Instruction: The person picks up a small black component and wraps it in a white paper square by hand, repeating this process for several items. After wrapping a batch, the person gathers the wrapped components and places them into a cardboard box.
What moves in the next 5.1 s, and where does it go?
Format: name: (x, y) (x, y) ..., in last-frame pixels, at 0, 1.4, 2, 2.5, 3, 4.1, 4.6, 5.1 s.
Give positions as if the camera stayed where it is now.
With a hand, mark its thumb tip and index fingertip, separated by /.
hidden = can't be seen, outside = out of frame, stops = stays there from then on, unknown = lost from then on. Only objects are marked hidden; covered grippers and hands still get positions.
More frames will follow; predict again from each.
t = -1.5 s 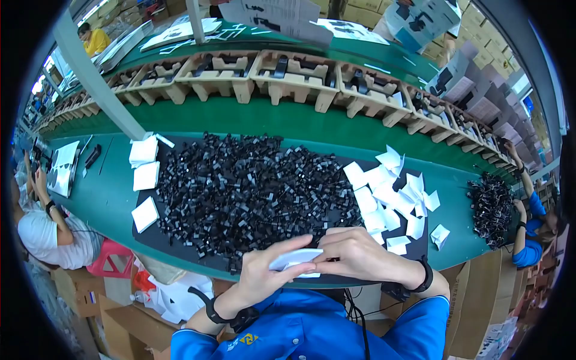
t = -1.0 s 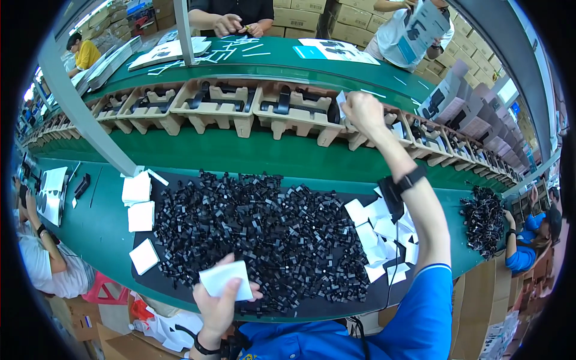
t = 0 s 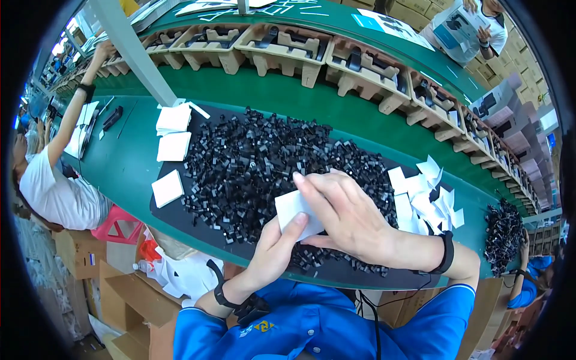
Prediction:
stack of white paper sleeves: (297, 214) (266, 238) (290, 243) (323, 258) (321, 241) (329, 242) (333, 254) (245, 219)
white paper sleeve: hidden (269, 246) (294, 250) (330, 267) (348, 241) (355, 251) (359, 271) (362, 72)
small black component: hidden (325, 207) (336, 217) hidden hidden hidden hidden hidden
left hand: (298, 215)/(312, 202) (295, 254)/(288, 225) (310, 254)/(308, 224) (335, 266)/(347, 235) (340, 256)/(329, 198) (351, 257)/(341, 206) (335, 255)/(337, 234) (263, 218)/(263, 207)
right hand: (308, 246)/(297, 185) (336, 217)/(327, 201) (343, 223)/(340, 212) (357, 279)/(346, 263) (360, 257)/(355, 247) (368, 255)/(363, 244) (367, 264)/(374, 255) (361, 67)/(369, 71)

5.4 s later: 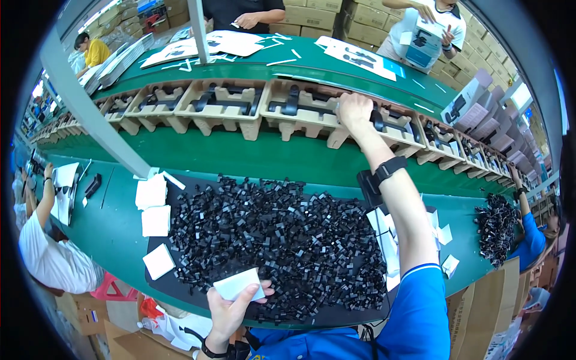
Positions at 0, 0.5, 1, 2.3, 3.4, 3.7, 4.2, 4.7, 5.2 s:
stack of white paper sleeves: (239, 285) (278, 276) (326, 291) (277, 302) (327, 311) (309, 303) (318, 289) (318, 286) (317, 291)
white paper sleeve: (338, 109) (393, 128) stops
white paper sleeve: hidden hidden (331, 305) (283, 308) (341, 311) (335, 302) (344, 305) (349, 300) (341, 304)
left hand: (253, 282)/(255, 270) (292, 283)/(296, 264) (332, 304)/(342, 287) (297, 307)/(292, 286) (337, 307)/(336, 277) (325, 304)/(289, 265) (334, 301)/(321, 266) (342, 299)/(322, 258) (327, 293)/(329, 280)
right hand: (337, 108)/(346, 108) (299, 302)/(274, 264) (346, 312)/(339, 306) (324, 259)/(319, 251) (353, 316)/(351, 307) (348, 310)/(344, 294) (361, 297)/(351, 294) (366, 301)/(359, 289) (347, 295)/(350, 289)

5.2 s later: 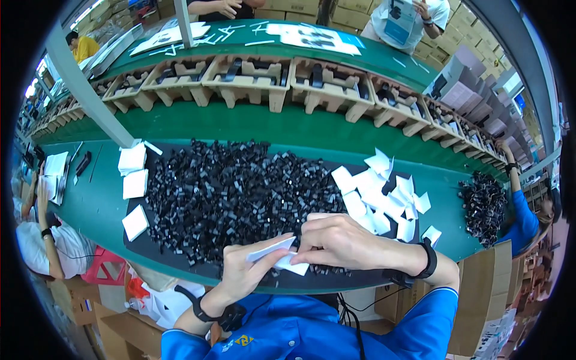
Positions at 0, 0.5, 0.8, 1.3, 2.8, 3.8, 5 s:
stack of white paper sleeves: (270, 249) (188, 245) (192, 238) (238, 225) (292, 270) (238, 244) (261, 240)
white paper sleeve: (292, 263) (291, 82) (293, 82) (337, 75) stops
white paper sleeve: hidden hidden hidden hidden (294, 277) (246, 251) (286, 249)
left hand: (282, 253)/(284, 239) (199, 238)/(205, 230) (200, 230)/(207, 224) (248, 227)/(259, 216) (300, 283)/(306, 261) (264, 255)/(243, 216) (289, 255)/(248, 197)
right hand: (305, 257)/(307, 250) (286, 72)/(295, 71) (288, 77)/(294, 76) (262, 249)/(226, 204) (307, 287)/(304, 280) (278, 204)/(277, 199) (310, 258)/(289, 243)

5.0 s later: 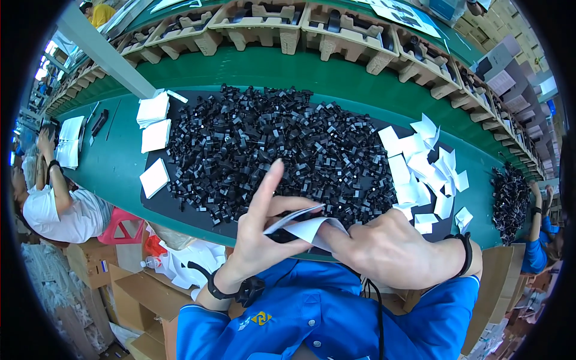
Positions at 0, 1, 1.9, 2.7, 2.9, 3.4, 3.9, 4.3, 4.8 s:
stack of white paper sleeves: (290, 220) (315, 202) (240, 187) (218, 188) (249, 177) (304, 198) (327, 248) (263, 220) (261, 209)
white paper sleeve: (315, 231) (338, 223) (325, 17) (327, 22) stops
white paper sleeve: hidden hidden hidden hidden hidden (306, 202) (325, 252) (265, 225) (264, 215)
left hand: (321, 240)/(280, 162) (333, 223)/(322, 167) (243, 181)/(258, 172) (220, 181)/(238, 173) (252, 174)/(268, 164) (310, 212)/(323, 201) (335, 255)/(347, 235) (285, 228)/(278, 209) (285, 223)/(278, 203)
right hand: (345, 248)/(323, 226) (369, 221)/(351, 214) (328, 16)/(340, 24) (277, 41)/(285, 24) (265, 199)/(235, 135) (324, 222)/(313, 198) (343, 269)/(335, 258) (305, 160)/(306, 148) (308, 154)/(311, 148)

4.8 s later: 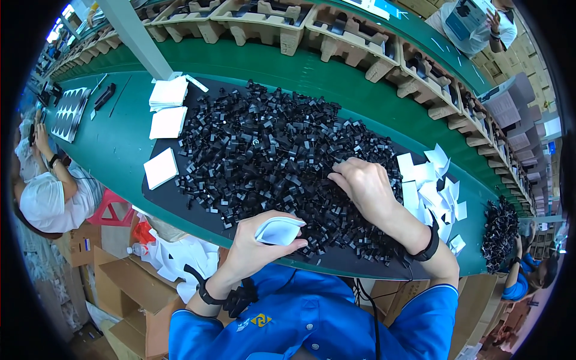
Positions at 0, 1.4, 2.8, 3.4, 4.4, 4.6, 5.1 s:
stack of white paper sleeves: (278, 227) (298, 240) (319, 215) (235, 186) (331, 220) (337, 240) (300, 234)
white paper sleeve: (280, 234) (355, 239) (363, 233) (328, 28) (371, 42) stops
white paper sleeve: hidden hidden hidden hidden (333, 224) (341, 246) (303, 238)
left hand: (301, 245)/(298, 224) (329, 242)/(305, 180) (322, 217)/(327, 194) (245, 178)/(253, 168) (339, 233)/(350, 221) (349, 246)/(358, 231) (319, 252)/(318, 240)
right hand: (335, 175)/(338, 169) (346, 243)/(350, 219) (368, 215)/(374, 208) (334, 24)/(336, 27) (350, 243)/(347, 221) (360, 262)/(356, 243) (352, 225)/(342, 215)

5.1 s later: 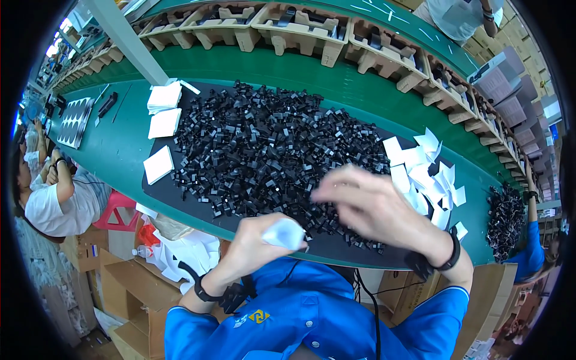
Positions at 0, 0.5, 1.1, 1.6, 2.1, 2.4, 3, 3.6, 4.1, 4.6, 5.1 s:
stack of white paper sleeves: (283, 232) (266, 219) (303, 238) (297, 207) (297, 224) (305, 220) (313, 198) (337, 242) (222, 187) (323, 202) (326, 227)
white paper sleeve: (285, 237) (266, 222) (308, 244) (330, 217) (342, 237) (348, 225) (349, 221) (351, 252) (443, 158) (439, 166) (439, 166)
white paper sleeve: hidden hidden hidden hidden hidden hidden hidden hidden hidden (325, 201) (334, 230)
small black component: hidden (304, 171) (337, 237) hidden hidden hidden hidden hidden hidden hidden hidden
left hand: (303, 251)/(301, 239) (287, 231)/(282, 216) (322, 250)/(327, 229) (325, 231)/(321, 185) (330, 246)/(319, 185) (331, 231)/(328, 189) (337, 221)/(335, 199) (343, 233)/(351, 216) (222, 180)/(237, 173) (319, 199)/(333, 198) (331, 228)/(342, 207)
right hand: (332, 220)/(318, 208) (312, 183)/(309, 175) (351, 262)/(331, 241) (351, 243)/(344, 225) (343, 245)/(345, 219) (352, 238)/(351, 216) (370, 225)/(360, 209) (348, 239)/(357, 234) (450, 156)/(454, 167) (337, 227)/(343, 174) (347, 241)/(347, 219)

